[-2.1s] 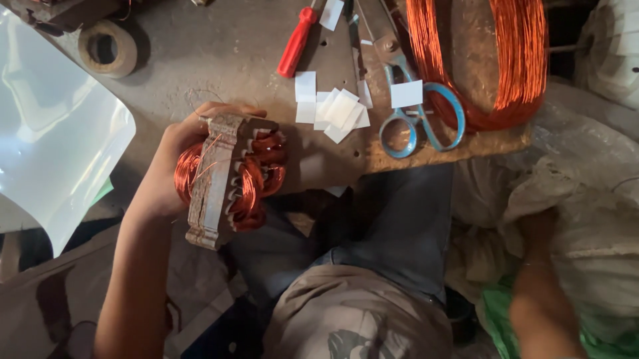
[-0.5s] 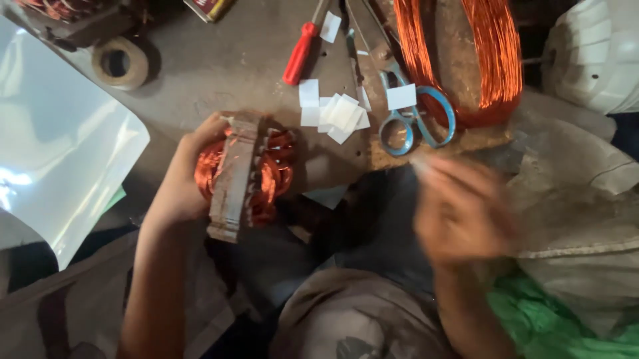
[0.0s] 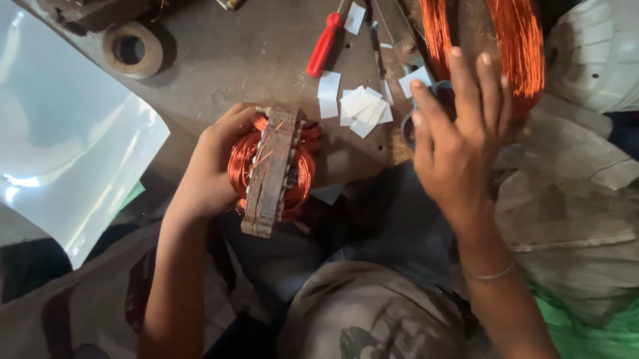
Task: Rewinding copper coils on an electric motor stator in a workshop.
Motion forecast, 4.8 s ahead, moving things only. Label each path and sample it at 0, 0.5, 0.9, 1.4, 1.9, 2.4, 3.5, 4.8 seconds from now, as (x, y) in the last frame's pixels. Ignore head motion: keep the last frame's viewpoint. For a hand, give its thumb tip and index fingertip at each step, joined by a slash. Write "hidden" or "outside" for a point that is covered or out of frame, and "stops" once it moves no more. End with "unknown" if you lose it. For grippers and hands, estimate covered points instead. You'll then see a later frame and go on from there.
motor stator with copper coils: (272, 170) (273, 167) (271, 166) (270, 162) (278, 162) (271, 160) (272, 156) (263, 151)
white insulation paper piece: (414, 81) (388, 83) (383, 88) (378, 93) (373, 99) stops
left hand: (283, 161)/(278, 130) (282, 162)/(281, 123) (280, 167)/(275, 117) (276, 169)/(265, 116) (238, 184)/(254, 172) (277, 128)/(228, 106) (236, 154)/(245, 141) (242, 153)/(253, 134)
right hand: (420, 110)/(417, 84) (402, 78)/(399, 81) (373, 96)/(375, 83) (350, 166)/(354, 121) (411, 175)/(413, 140) (307, 208)/(307, 172) (318, 179)/(296, 165) (304, 181)/(293, 158)

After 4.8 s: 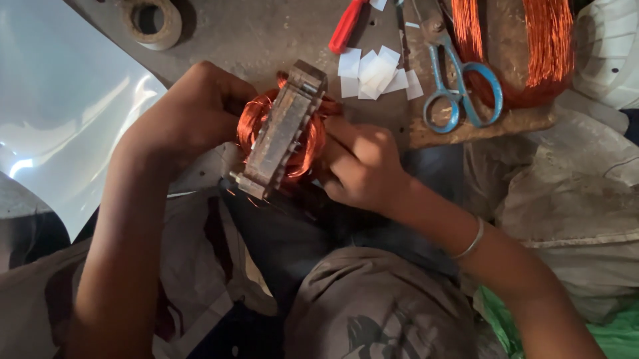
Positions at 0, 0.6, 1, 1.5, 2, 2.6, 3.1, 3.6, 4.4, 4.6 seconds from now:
motor stator with copper coils: (283, 130) (291, 132) (292, 130) (295, 130) (291, 133) (293, 132) (300, 128) (289, 120) (291, 124) (289, 127)
left hand: (262, 132)/(273, 114) (262, 132)/(269, 114) (266, 131)/(269, 120) (267, 132)/(269, 122) (262, 133)/(269, 122) (266, 138)/(269, 130) (274, 130)/(275, 120) (254, 117)/(257, 106) (268, 132)/(279, 105) (270, 134)/(280, 112)
right hand: (322, 162)/(314, 137) (322, 166)/(314, 138) (336, 155)/(316, 139) (339, 166)/(338, 157) (348, 133)/(354, 132) (319, 175)/(318, 152) (333, 165)/(335, 163) (342, 161)/(342, 144) (304, 162)/(313, 130) (291, 163)/(306, 126)

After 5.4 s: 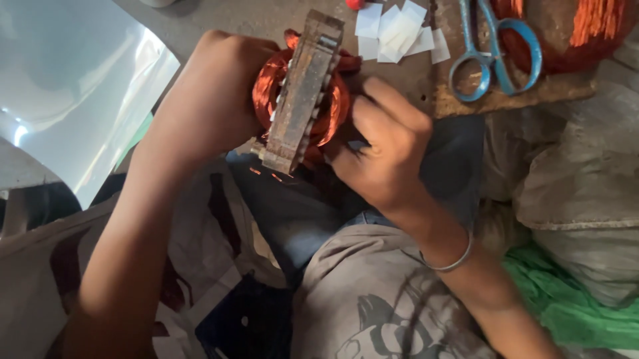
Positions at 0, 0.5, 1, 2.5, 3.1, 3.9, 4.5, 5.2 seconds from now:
motor stator with copper coils: (302, 93) (308, 93) (300, 91) (296, 95) (286, 99) (302, 96) (301, 103) (297, 102)
left hand: (301, 100)/(292, 83) (290, 97)/(297, 63) (293, 102)/(296, 70) (276, 102)/(264, 81) (275, 109)/(281, 76) (284, 109)/(286, 80) (284, 110)/(271, 89) (312, 115)/(307, 87)
right hand: (310, 127)/(328, 96) (326, 127)/(336, 106) (318, 120)/(323, 86) (329, 111)/(329, 85) (325, 118)/(331, 107) (328, 109)/(332, 91) (326, 117)/(328, 95) (330, 123)/(338, 112)

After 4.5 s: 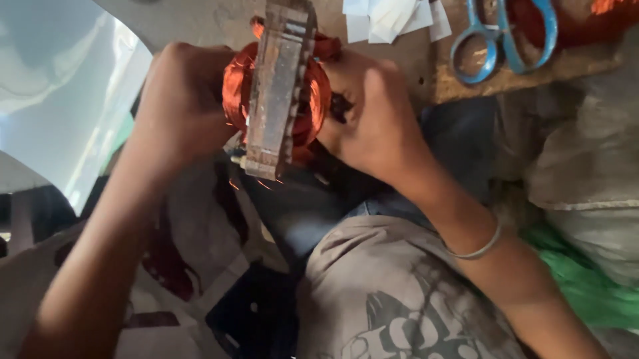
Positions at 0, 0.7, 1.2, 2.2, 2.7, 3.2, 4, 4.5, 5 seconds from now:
left hand: (260, 98)/(245, 77) (287, 103)/(281, 72) (286, 104)/(283, 48) (264, 101)/(263, 73) (259, 90)/(247, 72) (261, 90)/(259, 83) (283, 91)/(279, 66) (277, 85)/(282, 67) (257, 90)/(241, 81)
right hand: (304, 104)/(303, 80) (311, 110)/(318, 97) (313, 103)/(312, 78) (310, 102)/(313, 82) (306, 103)/(317, 95) (309, 104)/(321, 96) (316, 108)/(330, 100) (310, 101)/(326, 97) (319, 98)/(322, 91)

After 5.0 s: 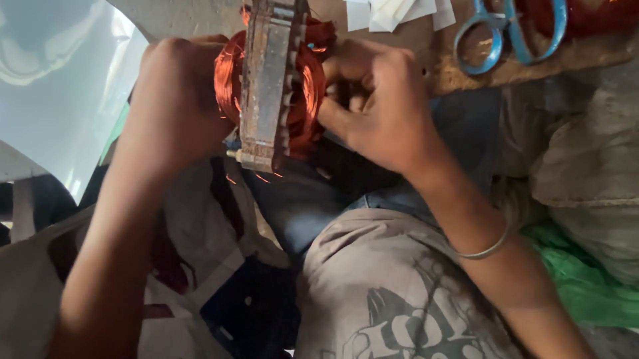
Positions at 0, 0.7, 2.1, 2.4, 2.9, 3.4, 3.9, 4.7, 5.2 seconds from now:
motor stator with copper coils: (270, 83) (271, 96) (285, 88) (278, 92) (278, 86) (279, 87) (283, 89) (282, 87) (278, 86)
left hand: (259, 86)/(244, 76) (267, 94)/(263, 76) (276, 105)/(279, 67) (280, 89)/(269, 54) (275, 76)/(270, 69) (279, 84)/(266, 79) (274, 80)/(262, 70) (270, 65)/(261, 61) (291, 75)/(270, 62)
right hand: (323, 95)/(326, 88) (307, 113)/(306, 87) (327, 130)/(326, 126) (326, 131)/(328, 129) (321, 128)/(325, 124) (328, 131)/(326, 130) (333, 131)/(335, 129) (332, 125)/(327, 121) (337, 127)/(333, 121)

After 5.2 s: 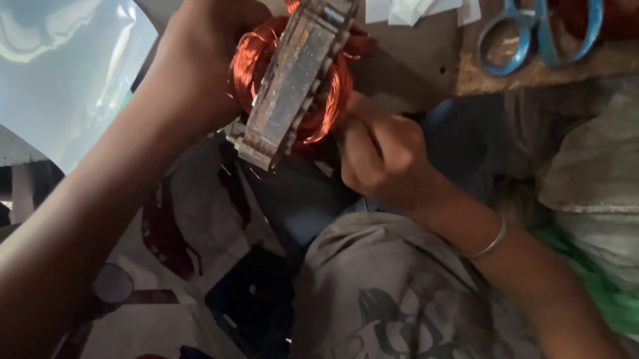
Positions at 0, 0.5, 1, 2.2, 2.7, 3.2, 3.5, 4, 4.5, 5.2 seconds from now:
white insulation paper piece: hidden hidden hidden hidden hidden hidden (406, 162) (370, 195) (381, 201) (373, 202)
left hand: (307, 67)/(286, 53) (300, 83)/(291, 71) (303, 67)/(279, 48) (283, 70)/(282, 63) (293, 64)/(284, 54) (291, 76)/(274, 36) (215, 150)/(203, 165) (364, 200)/(356, 186) (371, 209)/(363, 184) (369, 212)/(362, 200)
right hand: (350, 123)/(346, 117) (348, 120)/(353, 130) (350, 119)/(347, 124) (355, 122)/(342, 121) outside unknown

